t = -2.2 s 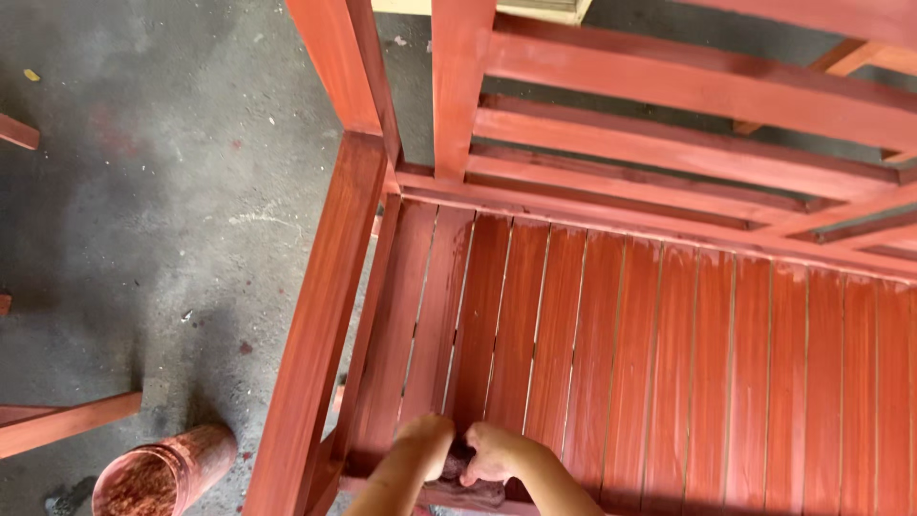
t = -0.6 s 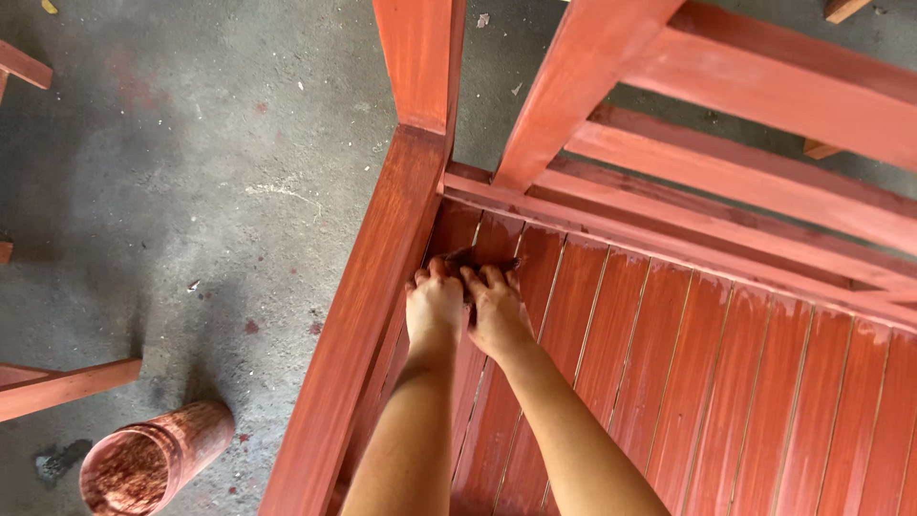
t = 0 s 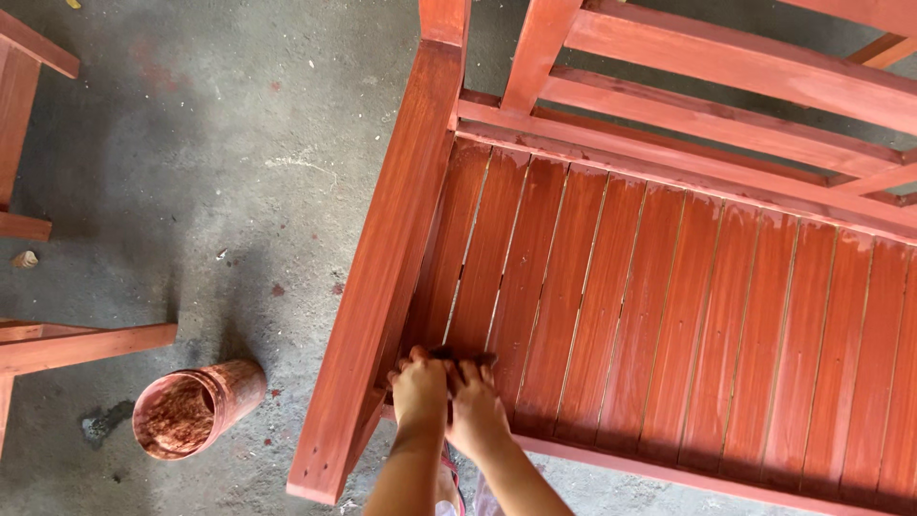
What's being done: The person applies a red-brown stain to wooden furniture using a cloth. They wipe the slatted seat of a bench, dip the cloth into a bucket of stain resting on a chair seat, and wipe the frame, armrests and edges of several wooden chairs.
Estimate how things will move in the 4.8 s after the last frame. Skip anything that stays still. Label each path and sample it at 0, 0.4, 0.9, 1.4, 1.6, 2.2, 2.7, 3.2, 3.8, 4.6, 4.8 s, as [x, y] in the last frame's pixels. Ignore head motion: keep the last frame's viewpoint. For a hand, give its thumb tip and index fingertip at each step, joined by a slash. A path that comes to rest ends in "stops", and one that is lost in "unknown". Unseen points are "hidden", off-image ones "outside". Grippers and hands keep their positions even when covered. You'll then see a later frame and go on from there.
dark red-brown stained cloth: [450, 373] [443, 386] [463, 347] [449, 400] [448, 411] [493, 288] [491, 185] [486, 219] [458, 358] [506, 407] [561, 400]
left hand: [431, 375]/[429, 377] [425, 381]/[424, 380] [445, 340]/[447, 285] [434, 383]/[434, 375] [429, 410]/[432, 399] [479, 293]/[477, 273] [470, 202]/[478, 165] [464, 227]/[467, 221] [439, 368]/[437, 364] [488, 405]/[493, 379] [539, 404]/[543, 382]
right hand: [436, 417]/[447, 366] [444, 402]/[438, 383] [462, 351]/[466, 306] [448, 427]/[449, 377] [441, 432]/[448, 388] [498, 316]/[500, 280] [511, 211]/[503, 172] [497, 238]/[495, 206] [458, 379]/[457, 349] [521, 422]/[525, 394] [576, 415]/[576, 390]

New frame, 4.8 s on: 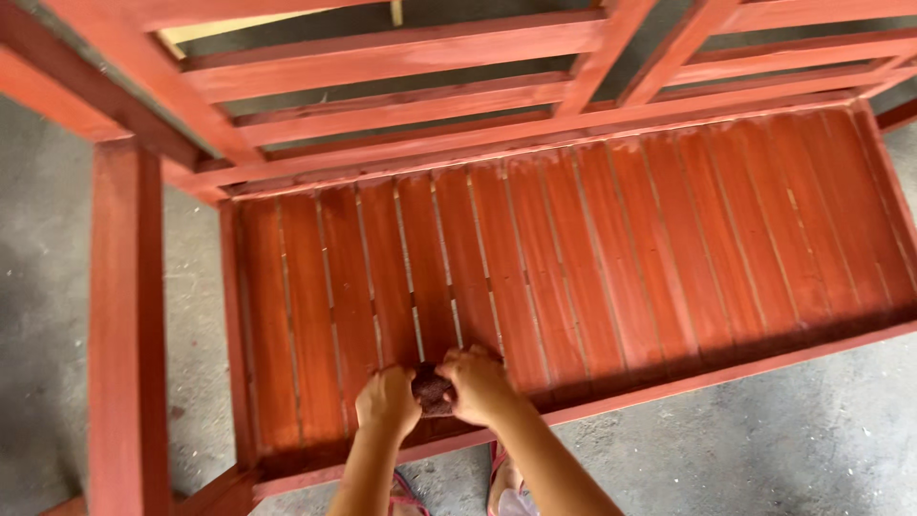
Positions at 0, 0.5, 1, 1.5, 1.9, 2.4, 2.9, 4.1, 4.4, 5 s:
dark red-brown stained cloth: [431, 388] [428, 418] [442, 464] [491, 479] outside outside outside outside outside outside
left hand: [414, 401]/[413, 379] [417, 443]/[406, 409] [424, 476]/[418, 449] [461, 433]/[455, 392] outside outside outside outside outside outside
right hand: [446, 396]/[440, 373] [462, 438]/[446, 414] [471, 471]/[462, 458] outside/[530, 508] outside outside outside outside outside outside

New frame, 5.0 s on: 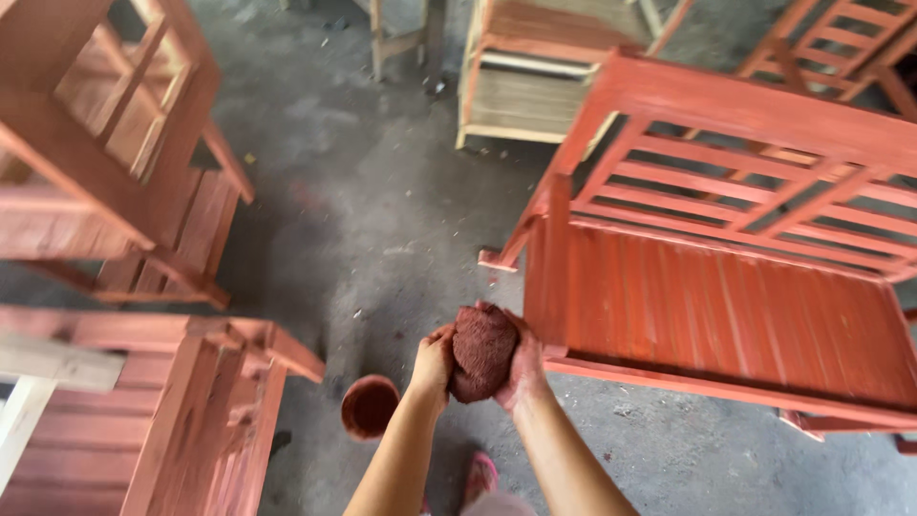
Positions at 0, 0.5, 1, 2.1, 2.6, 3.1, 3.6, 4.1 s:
dark red-brown stained cloth: [481, 353] [393, 356] [391, 399] [399, 388] hidden hidden hidden hidden
stain-covered plastic bucket: [371, 407] [371, 407] [371, 407] [412, 379] [440, 338] [483, 279] [500, 178] [499, 107]
left hand: [454, 324]/[469, 324] [353, 380]/[352, 379] [360, 442]/[343, 444] [385, 395]/[374, 390] [414, 351]/[403, 350] [466, 263]/[451, 263] [480, 162]/[469, 164] [480, 102]/[470, 100]
right hand: [510, 308]/[483, 303] [394, 342]/[394, 338] [395, 387]/[394, 382] [406, 391]/[401, 375] [464, 322]/[460, 308] [531, 265]/[535, 249] [548, 165]/[549, 153] [540, 78]/[548, 63]

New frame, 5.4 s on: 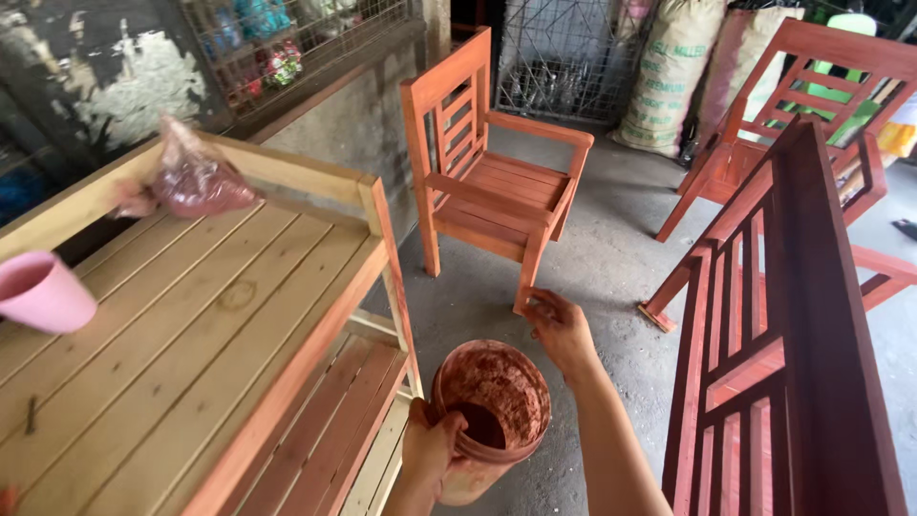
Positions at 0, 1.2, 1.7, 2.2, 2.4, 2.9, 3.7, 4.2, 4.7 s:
stain-covered plastic bucket: [486, 416] [558, 177] [551, 128] [517, 170] [509, 180] [511, 168] stops
left hand: [461, 413]/[444, 408] [533, 195]/[522, 193] [520, 166]/[509, 169] [498, 207]/[490, 211] [489, 211]/[483, 219] [517, 231]/[506, 230] [515, 244]/[509, 244] [519, 240]/[517, 243] [507, 221]/[507, 220]
right hand: [526, 307]/[524, 291] [574, 199]/[578, 209] [566, 147]/[569, 159] [530, 187]/[534, 191] [525, 200]/[526, 204] [519, 180]/[510, 177] [521, 177]/[512, 174] [520, 177]/[513, 174] [521, 186]/[513, 181]

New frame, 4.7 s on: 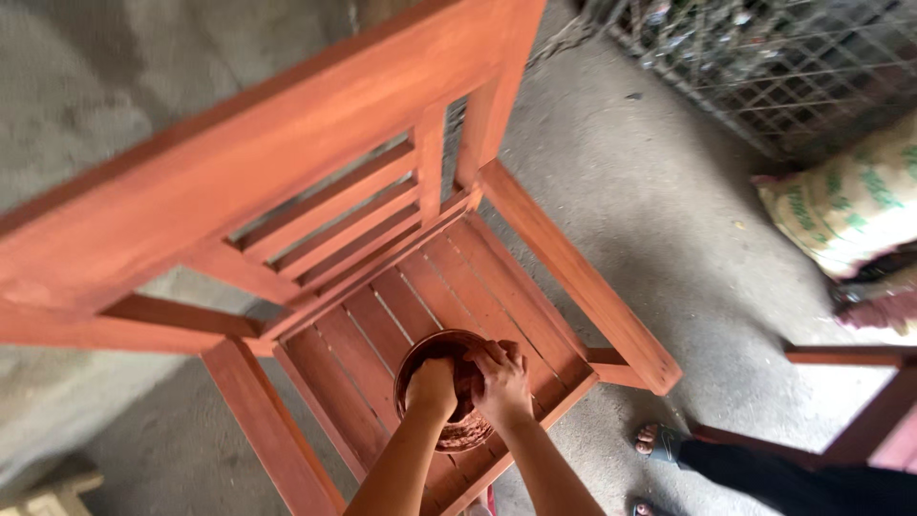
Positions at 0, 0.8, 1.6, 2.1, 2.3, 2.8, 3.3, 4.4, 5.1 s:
dark red-brown stained cloth: [461, 381] [457, 380] [448, 375] [451, 377] [450, 376] [446, 373] [442, 369] [443, 359] [439, 354]
left hand: [444, 383]/[449, 374] [441, 389]/[442, 355] [444, 380]/[433, 355] [455, 403]/[455, 374] [452, 405]/[451, 381] [448, 400]/[443, 381] [439, 403]/[452, 375] [438, 338]/[419, 349] [413, 347]/[420, 362]
right hand: [481, 378]/[470, 357] [484, 383]/[493, 352] [472, 367]/[461, 347] [491, 350]/[495, 328] [493, 359]/[490, 343] [487, 370]/[490, 351] [491, 353]/[497, 336] [441, 328]/[440, 337] [420, 322]/[426, 323]

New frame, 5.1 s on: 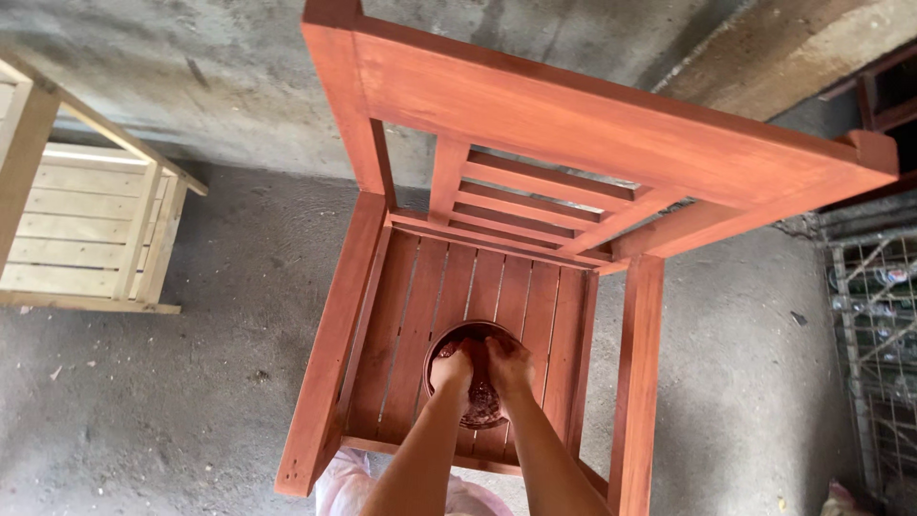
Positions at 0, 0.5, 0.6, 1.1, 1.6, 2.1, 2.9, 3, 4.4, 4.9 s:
dark red-brown stained cloth: [477, 367] [482, 367] [481, 365] [484, 366] [484, 368] [488, 374] [481, 360] [481, 360] [498, 348] [491, 359]
left hand: [465, 343]/[456, 356] [468, 333]/[465, 350] [467, 331]/[468, 354] [466, 337]/[471, 347] [469, 334]/[472, 342] [469, 346]/[480, 353] [482, 350]/[483, 345] [481, 349]/[484, 345] [478, 330]/[500, 342] [476, 342]/[483, 343]
right hand: [490, 335]/[491, 338] [492, 335]/[489, 335] [491, 338]/[490, 333] [483, 322]/[493, 325] [486, 334]/[490, 337] [492, 342]/[502, 339] [487, 336]/[493, 339] [483, 331]/[493, 333] [492, 346]/[498, 319] [496, 332]/[503, 339]

